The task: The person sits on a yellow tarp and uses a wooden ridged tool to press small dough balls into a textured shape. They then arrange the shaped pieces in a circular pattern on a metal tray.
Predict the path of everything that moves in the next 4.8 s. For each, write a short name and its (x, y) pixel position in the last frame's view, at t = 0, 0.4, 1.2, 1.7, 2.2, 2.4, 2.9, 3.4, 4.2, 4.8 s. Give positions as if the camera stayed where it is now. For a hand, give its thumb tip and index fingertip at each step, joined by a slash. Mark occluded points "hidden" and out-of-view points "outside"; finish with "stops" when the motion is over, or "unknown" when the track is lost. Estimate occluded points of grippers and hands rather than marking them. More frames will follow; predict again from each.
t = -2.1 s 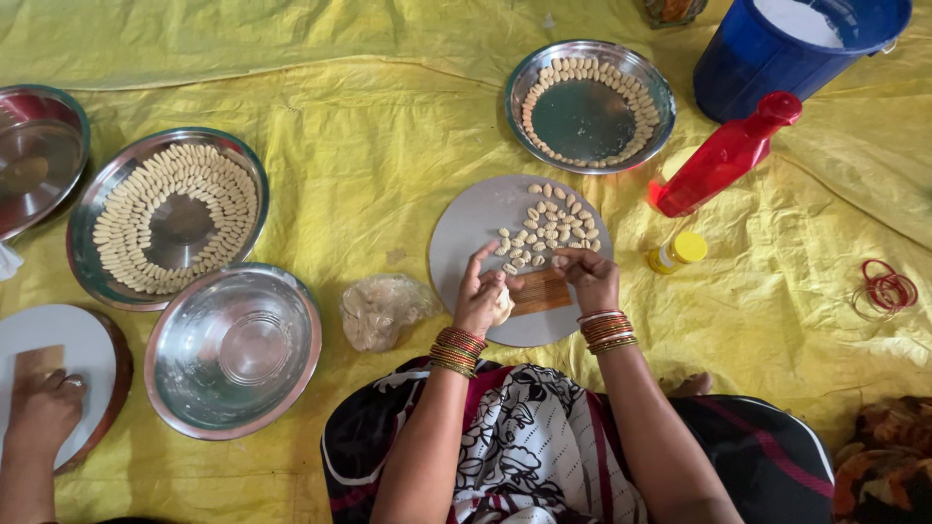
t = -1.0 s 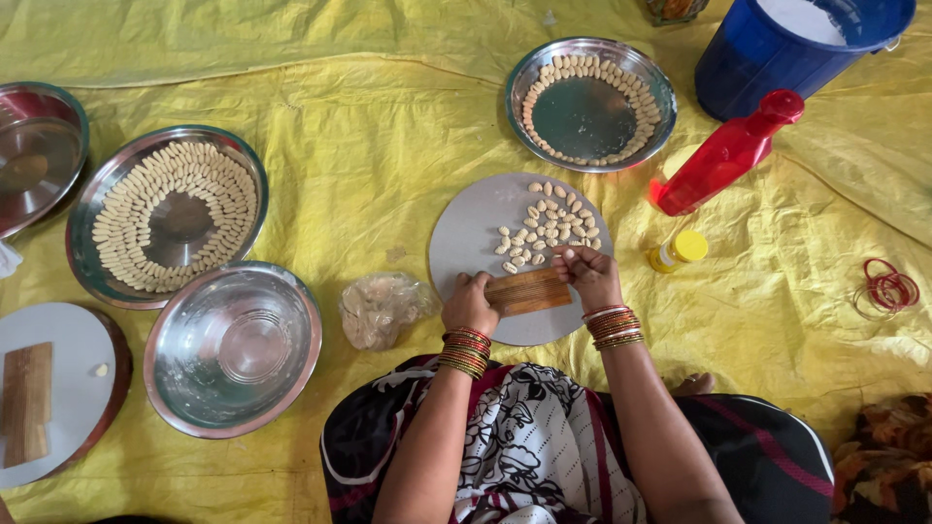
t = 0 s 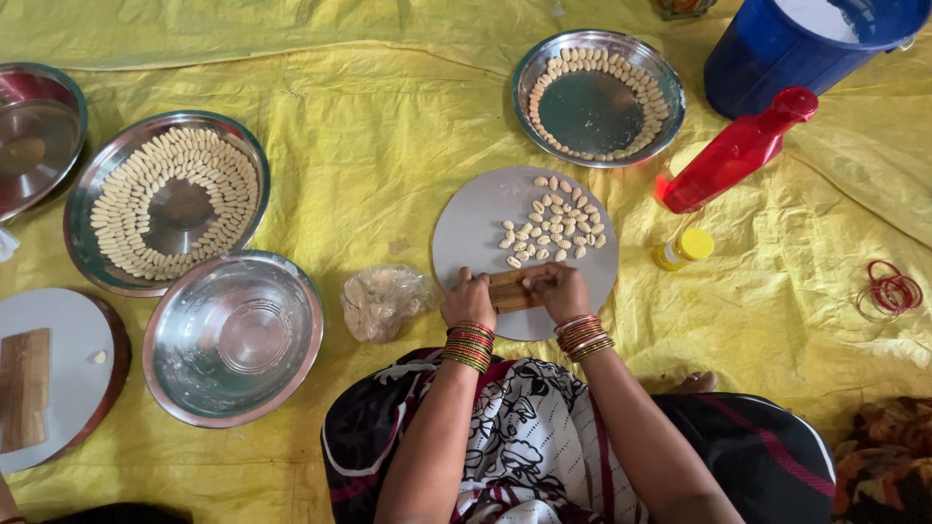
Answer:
small dough piece: (526, 282) (528, 283) (532, 286) (539, 284) (548, 282) (552, 282) (555, 281) (556, 276) hidden hidden
left hand: (482, 301)/(485, 285) (482, 301)/(483, 284) (485, 300)/(483, 281) (483, 301)/(483, 278) (484, 302)/(483, 280) (484, 301)/(484, 280) (484, 300)/(484, 284) (483, 302)/(484, 284) (500, 258)/(505, 259) (513, 264)/(519, 260)
right hand: (530, 284)/(526, 277) (527, 289)/(522, 279) (535, 285)/(541, 280) (547, 283)/(549, 278) (556, 282)/(562, 279) (563, 283)/(568, 281) (570, 279)/(566, 279) (544, 281)/(558, 270) (514, 299)/(504, 271) (516, 288)/(512, 284)

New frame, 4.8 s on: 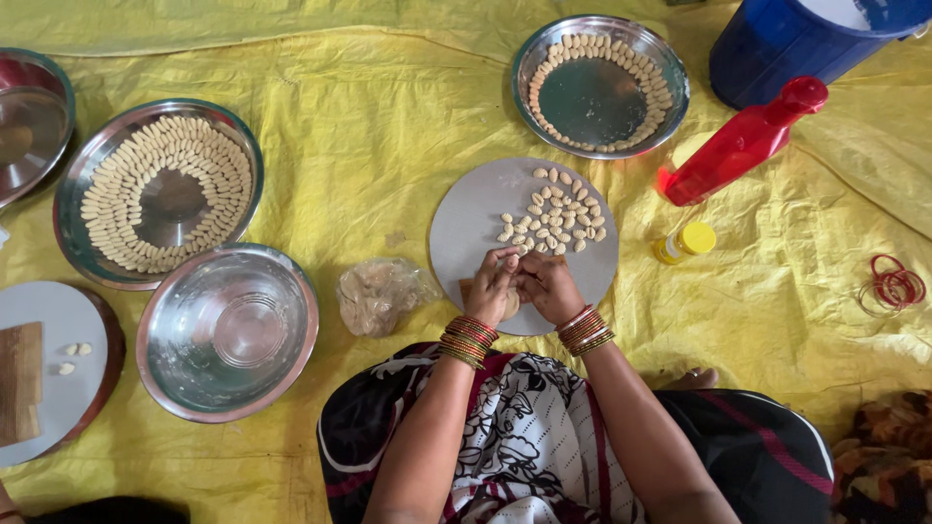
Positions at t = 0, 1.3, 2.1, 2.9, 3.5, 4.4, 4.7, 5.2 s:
small dough piece: hidden (569, 244) (575, 237) (572, 242) (576, 242) (517, 282) (519, 282) (531, 281)
left hand: (513, 258)/(520, 254) (493, 254)/(506, 257) (505, 265)/(502, 269) (504, 274)/(498, 275) (495, 309)/(484, 277) (480, 292)/(483, 277) stops
right hand: (516, 282)/(512, 278) (571, 242)/(565, 240) (574, 247)/(576, 233) (573, 238)/(570, 248) (573, 241)/(570, 242) (524, 282)/(521, 272) (519, 282)/(525, 273) (531, 281)/(538, 274)

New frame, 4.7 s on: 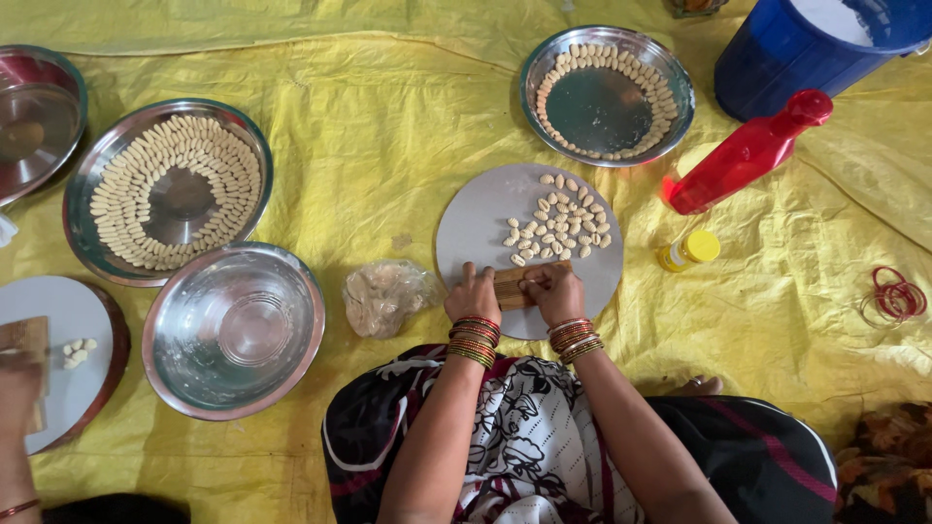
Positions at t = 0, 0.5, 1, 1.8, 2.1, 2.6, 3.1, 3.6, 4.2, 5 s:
small dough piece: (524, 284) (536, 282) (544, 281) (556, 278) (557, 279) (567, 275) (591, 254) stops
left hand: (486, 294)/(488, 274) (485, 295)/(489, 274) (485, 295)/(489, 274) (485, 293)/(489, 277) (485, 295)/(489, 274) (485, 299)/(488, 273) (484, 300)/(488, 274) (510, 252)/(506, 250) (509, 255)/(517, 253) (524, 267)/(520, 242)
right hand: (524, 284)/(530, 275) (535, 283)/(542, 276) (548, 281)/(553, 275) (564, 283)/(576, 284) (564, 279)/(572, 280) (543, 282)/(563, 270) (594, 266)/(593, 262) (551, 270)/(540, 248) (518, 285)/(509, 276) (529, 272)/(521, 266)

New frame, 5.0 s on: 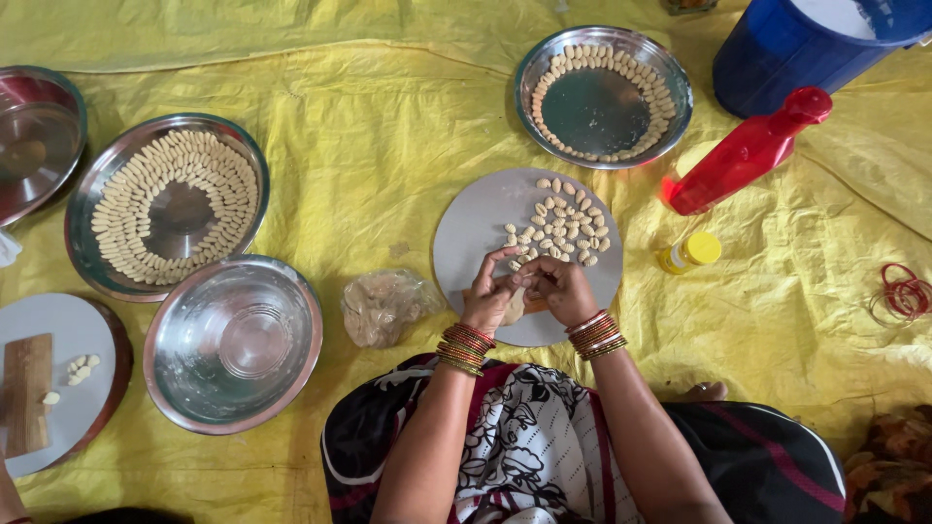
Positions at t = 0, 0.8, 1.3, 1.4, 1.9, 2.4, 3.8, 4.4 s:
small dough piece: hidden (559, 252) (565, 250) (568, 258) (570, 253) (576, 252) hidden (532, 286)
left hand: (521, 275)/(517, 249) (496, 263)/(512, 276) (505, 274)/(511, 282) (510, 273)/(509, 286) (509, 305)/(490, 278) (486, 303)/(487, 287) stops
right hand: (526, 280)/(518, 274) (569, 256)/(562, 242) (564, 247)/(555, 255) (576, 241)/(558, 256) (570, 252)/(565, 241) (575, 251)/(567, 251) (522, 287)/(530, 283) (537, 286)/(544, 281)

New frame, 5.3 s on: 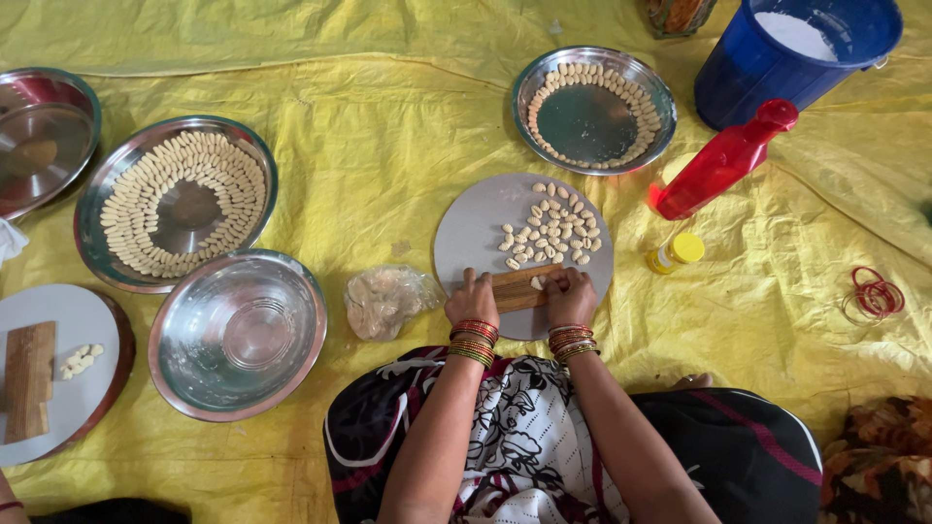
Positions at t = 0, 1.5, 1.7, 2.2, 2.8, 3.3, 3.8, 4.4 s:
small dough piece: (537, 282) (565, 280) (559, 282) (544, 285) (526, 288) (530, 287) (537, 285) (546, 284)
right hand: (547, 282)/(553, 279) (555, 275)/(549, 266) (548, 275)/(542, 270) (522, 288)/(518, 284) (523, 288)/(530, 279) (532, 288)/(537, 279) (538, 286)/(544, 278) (551, 284)/(557, 278)

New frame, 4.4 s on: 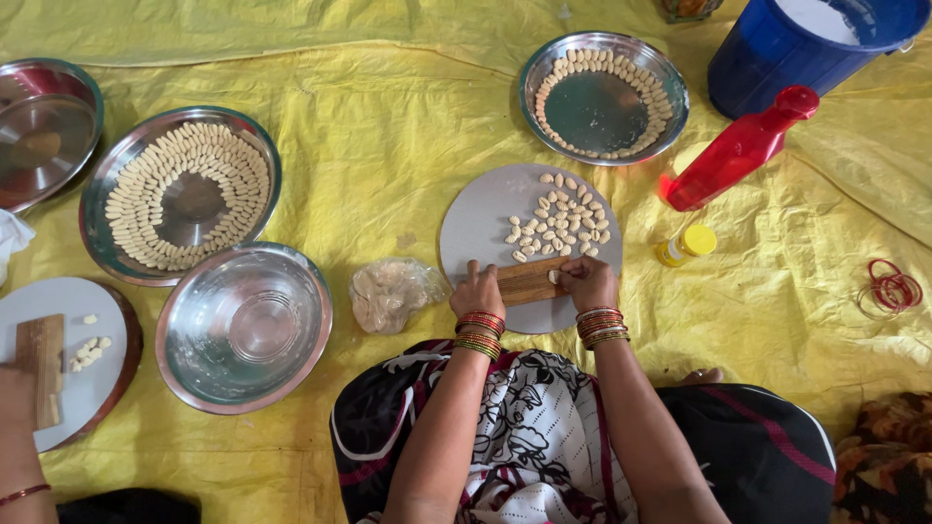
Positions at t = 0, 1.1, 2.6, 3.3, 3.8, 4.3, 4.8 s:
left hand: (489, 292)/(491, 271) (489, 290)/(490, 274) (503, 249)/(501, 240) (519, 262)/(516, 239) (519, 259)/(523, 237) (499, 255)/(509, 264) (509, 254)/(498, 267)
right hand: (558, 277)/(565, 270) (588, 272)/(580, 270) (514, 286)/(506, 276) (529, 265)/(516, 254) (569, 254)/(561, 243) (557, 245)/(551, 242) (560, 247)/(553, 244)

